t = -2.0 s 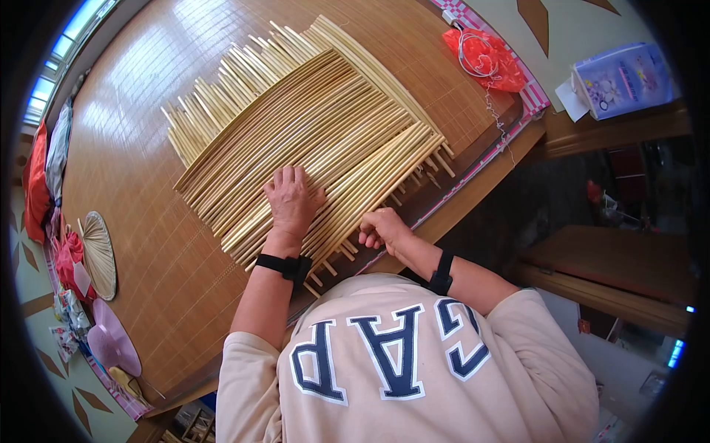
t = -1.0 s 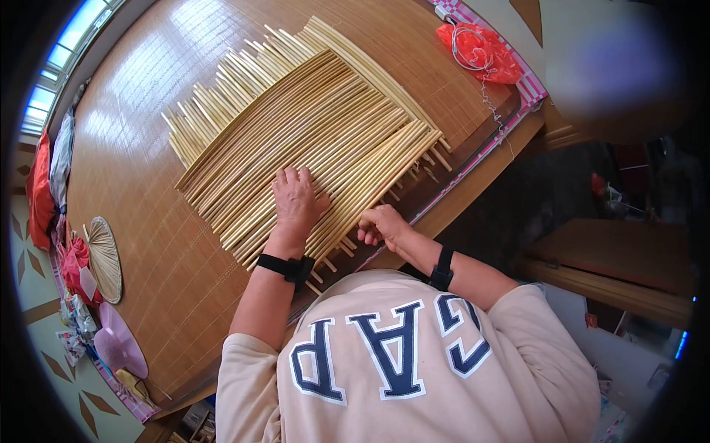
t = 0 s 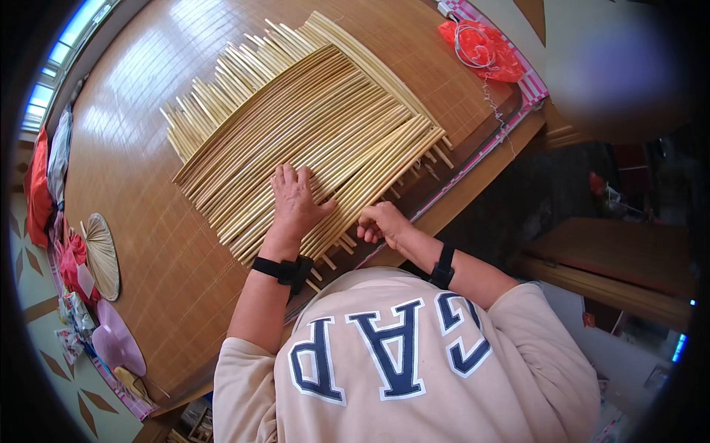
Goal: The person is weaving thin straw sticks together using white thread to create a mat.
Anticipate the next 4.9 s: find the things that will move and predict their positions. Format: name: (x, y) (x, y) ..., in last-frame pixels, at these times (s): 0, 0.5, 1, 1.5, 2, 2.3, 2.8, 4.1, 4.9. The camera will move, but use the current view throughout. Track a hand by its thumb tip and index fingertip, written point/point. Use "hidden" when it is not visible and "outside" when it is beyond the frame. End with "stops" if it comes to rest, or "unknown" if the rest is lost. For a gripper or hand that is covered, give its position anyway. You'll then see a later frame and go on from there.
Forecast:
left hand: (327, 195)/(307, 170) (328, 197)/(308, 170) (326, 193)/(309, 170) (330, 197)/(308, 168) (335, 205)/(306, 168) (331, 202)/(306, 169) (332, 205)/(305, 168) (338, 208)/(304, 165) (341, 218)/(303, 165)

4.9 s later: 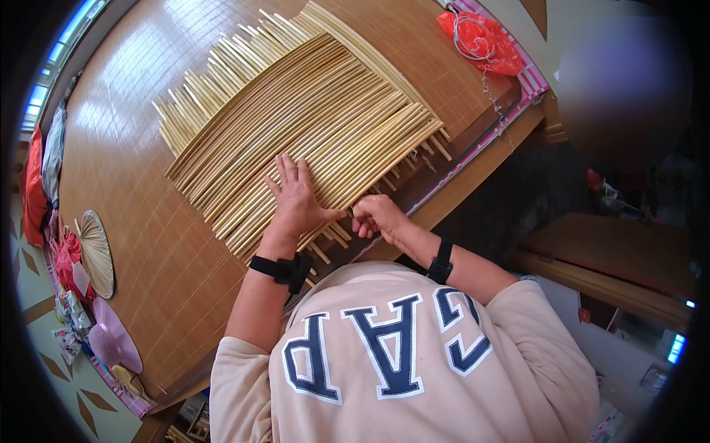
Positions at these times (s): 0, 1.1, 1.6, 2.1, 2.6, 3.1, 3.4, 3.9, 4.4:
mat of threaded straw sticks: (303, 146) (304, 144) (304, 140) (305, 144) (303, 137) (296, 139) (294, 138) (290, 137) (285, 148)
right hand: (357, 208)/(356, 215) (360, 205)/(362, 211) (373, 162)/(386, 123) (382, 156)/(387, 125) (366, 147)/(356, 110) (371, 154)/(355, 117) (373, 158)/(362, 118) (368, 148)/(355, 111) (355, 158)/(337, 122)

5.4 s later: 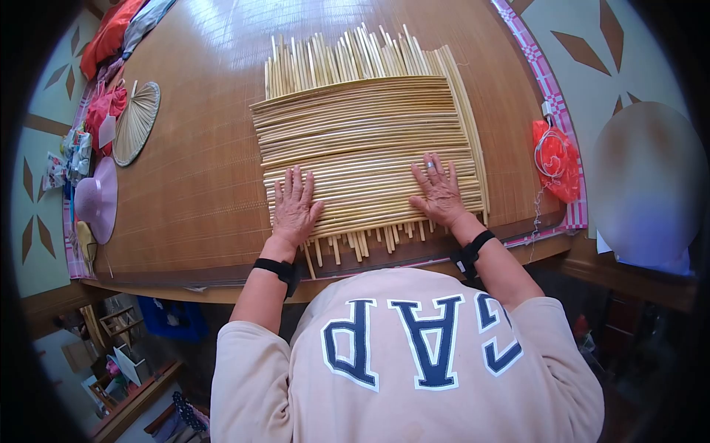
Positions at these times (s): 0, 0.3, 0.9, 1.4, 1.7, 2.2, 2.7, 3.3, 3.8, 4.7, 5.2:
mat of threaded straw sticks: (361, 156) (362, 153) (372, 148) (381, 145) (389, 143) (397, 135) (396, 133) (415, 130) stops
left hand: (320, 199)/(310, 169) (317, 176)/(305, 146) unknown

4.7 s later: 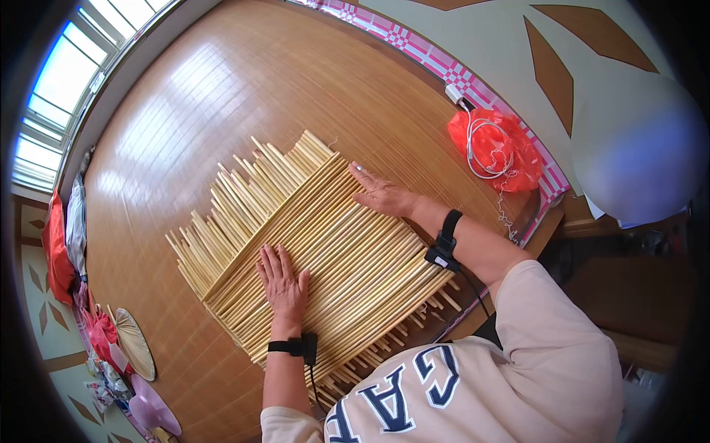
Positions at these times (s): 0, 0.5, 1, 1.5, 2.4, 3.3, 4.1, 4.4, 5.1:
mat of threaded straw sticks: (327, 266) (329, 262) (326, 263) (323, 266) (314, 269) (330, 269) (323, 265) (318, 261) (310, 269)
right hand: (353, 194)/(352, 162) (345, 185)/(346, 155) (337, 177)/(336, 146) (327, 196)/(320, 161) (328, 196)/(319, 162) (348, 183)/(341, 143) (386, 285)/(368, 253) (381, 280)/(363, 249) (383, 280)/(362, 249)

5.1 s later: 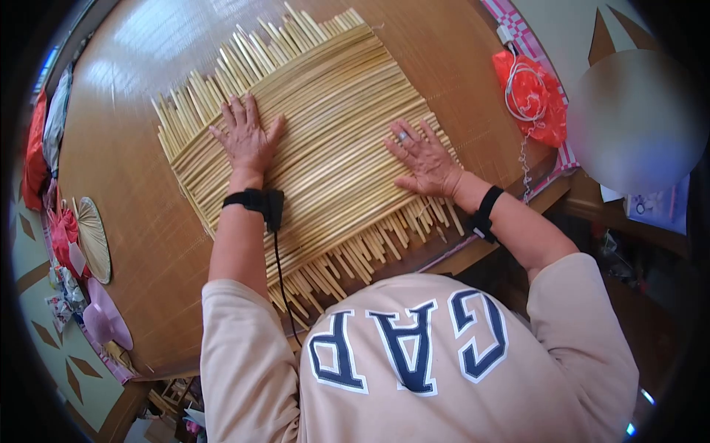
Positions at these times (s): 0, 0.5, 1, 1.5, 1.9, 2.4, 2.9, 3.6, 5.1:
mat of threaded straw sticks: (317, 146) (309, 143) (308, 141) (301, 141) (291, 147) (311, 132) (322, 128) (317, 140) (332, 139)

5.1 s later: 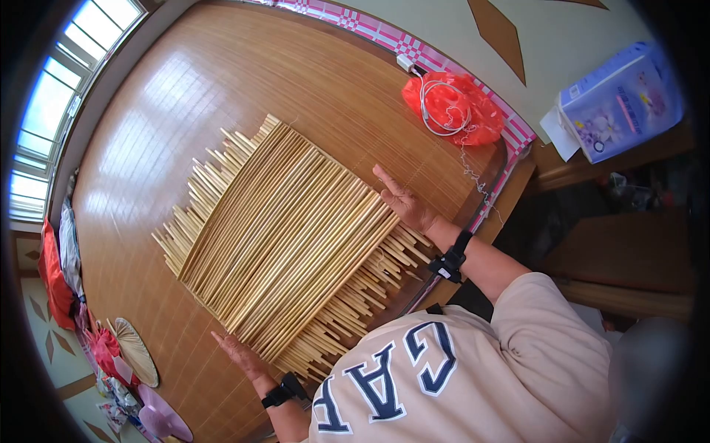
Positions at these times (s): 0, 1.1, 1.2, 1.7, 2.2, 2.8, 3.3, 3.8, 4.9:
mat of threaded straw sticks: (284, 237) (287, 225) (287, 224) (285, 228) (285, 227) (300, 216) (291, 222) (277, 237) (261, 269)
left hand: (225, 335)/(213, 328) (318, 217)/(288, 201) stops
right hand: (383, 191)/(378, 165) (378, 224)/(376, 189) (378, 224)/(376, 189) unknown

